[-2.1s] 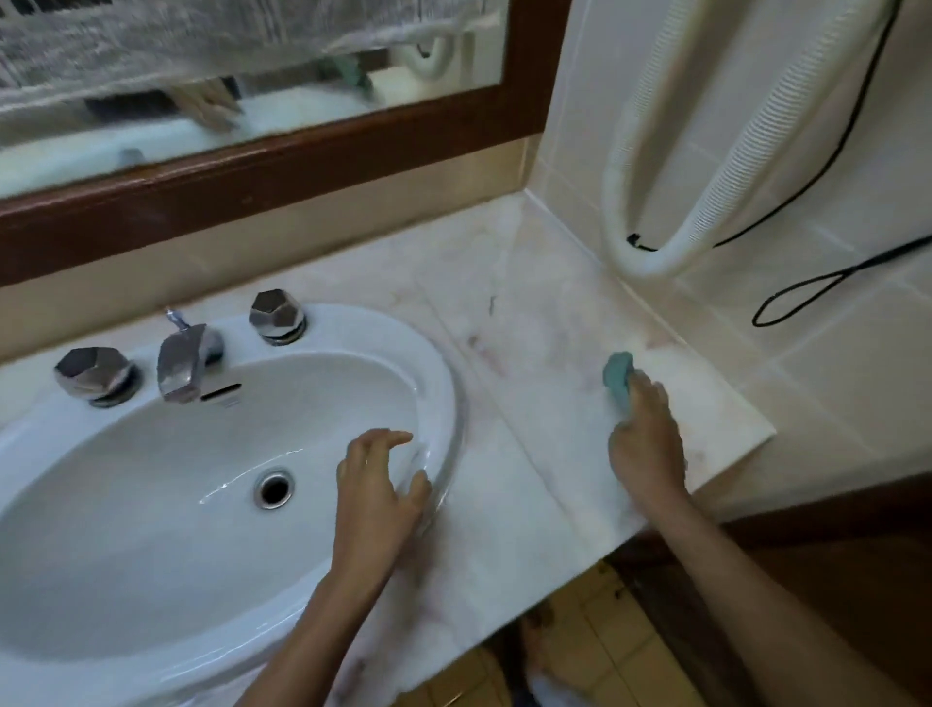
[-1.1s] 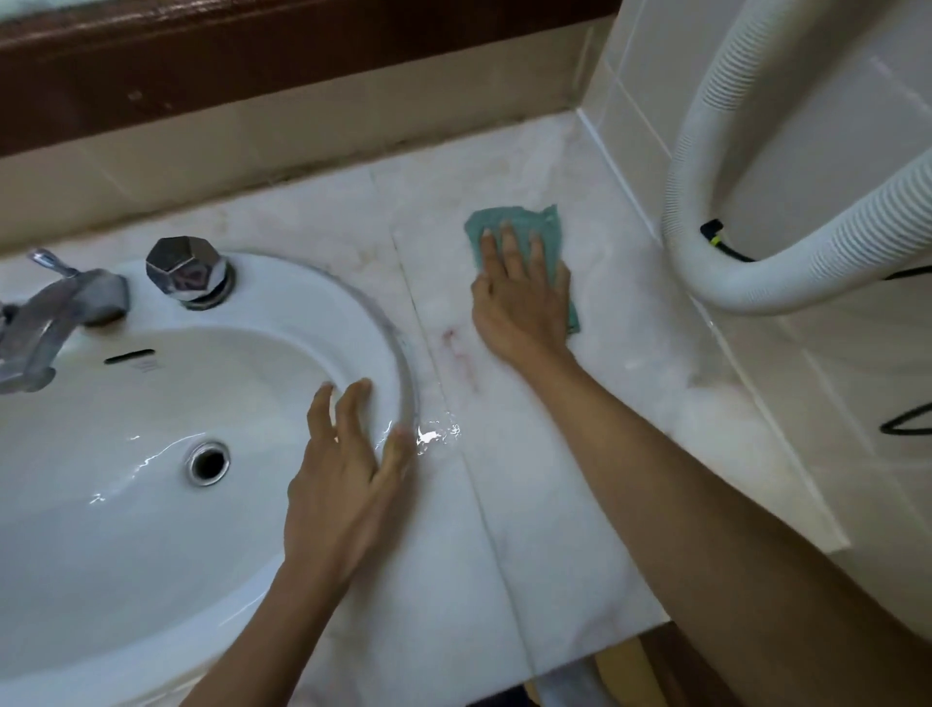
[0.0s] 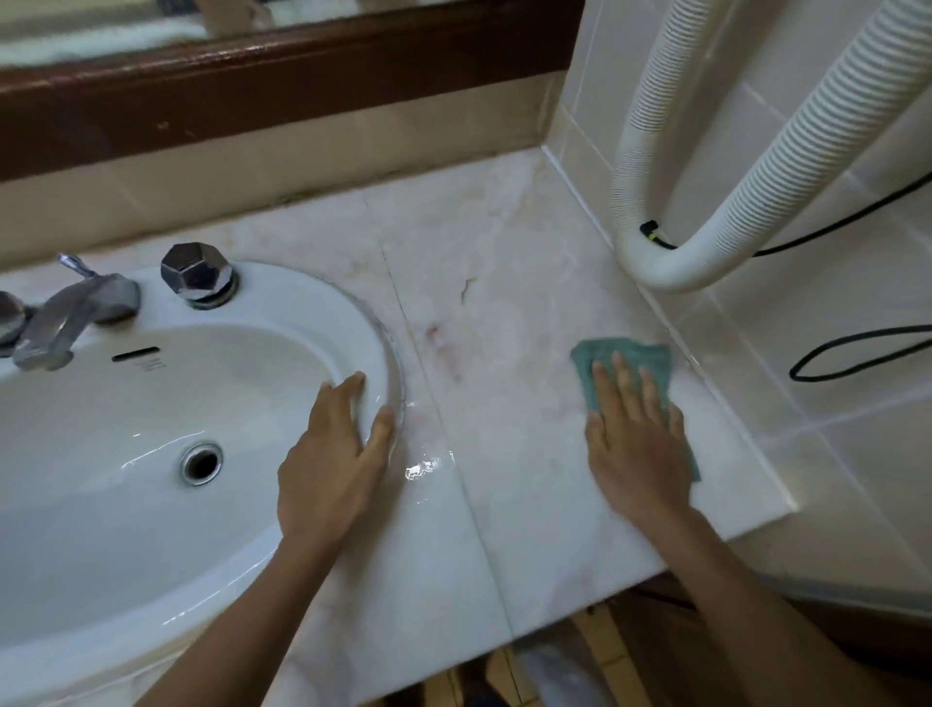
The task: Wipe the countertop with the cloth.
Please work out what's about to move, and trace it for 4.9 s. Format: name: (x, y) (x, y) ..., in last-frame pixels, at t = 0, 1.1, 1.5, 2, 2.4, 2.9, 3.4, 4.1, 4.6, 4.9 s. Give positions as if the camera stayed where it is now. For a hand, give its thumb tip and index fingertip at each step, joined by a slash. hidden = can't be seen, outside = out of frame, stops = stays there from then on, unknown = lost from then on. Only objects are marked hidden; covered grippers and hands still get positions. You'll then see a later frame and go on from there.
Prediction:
green cloth: (631, 391) (384, 572) (294, 622) outside outside outside outside outside outside outside
left hand: (381, 408)/(359, 376) outside outside outside outside outside outside outside outside outside
right hand: (596, 415)/(604, 367) (259, 692)/(300, 596) outside/(167, 677) outside outside outside outside outside outside outside

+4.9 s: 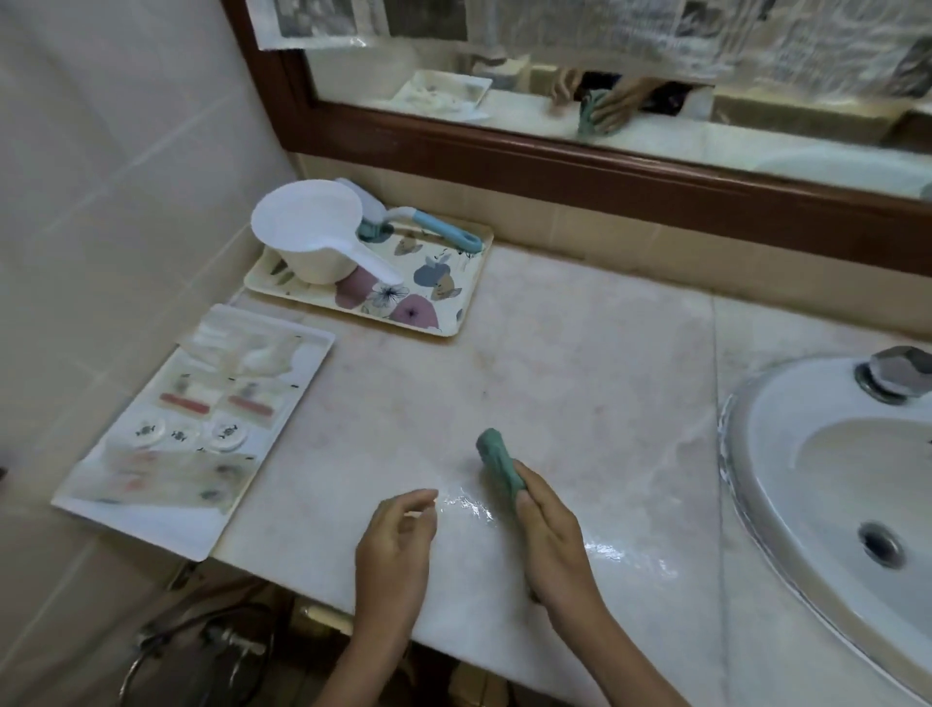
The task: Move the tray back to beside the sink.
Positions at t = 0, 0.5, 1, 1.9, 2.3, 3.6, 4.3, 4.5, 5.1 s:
green cloth: (499, 464) (455, 553) (450, 475) (440, 458) stops
white tray of toiletries: (201, 426) (201, 426) (201, 426) (197, 430) (217, 456) outside outside outside outside
left hand: (440, 509)/(441, 495) (433, 534)/(442, 514) (313, 543)/(313, 523) (135, 517)/(128, 517) (121, 530)/(121, 522) outside outside outside outside
right hand: (515, 494)/(500, 461) (473, 530)/(483, 485) (430, 456)/(438, 457) (289, 327)/(290, 329) (339, 361)/(328, 361) outside outside outside outside

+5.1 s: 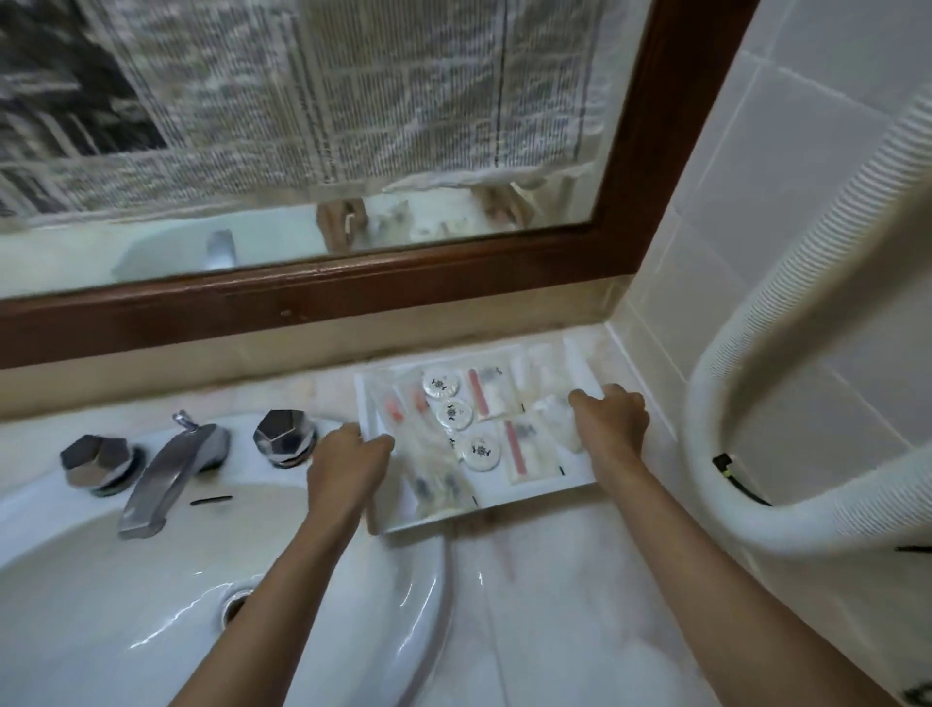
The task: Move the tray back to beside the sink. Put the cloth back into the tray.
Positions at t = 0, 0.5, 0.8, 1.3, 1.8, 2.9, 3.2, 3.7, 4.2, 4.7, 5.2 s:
white tray of toiletries: (482, 430) (518, 386) (529, 377) (531, 376) (493, 420) hidden hidden hidden hidden hidden hidden
left hand: (383, 440)/(382, 447) (435, 389)/(426, 405) (455, 385)/(439, 396) (456, 407)/(429, 385) outside outside outside outside outside outside outside
right hand: (580, 389)/(597, 393) (599, 358)/(612, 369) (595, 351)/(616, 354) (575, 378)/(593, 359) (342, 630)/(340, 612) outside outside outside outside outside outside

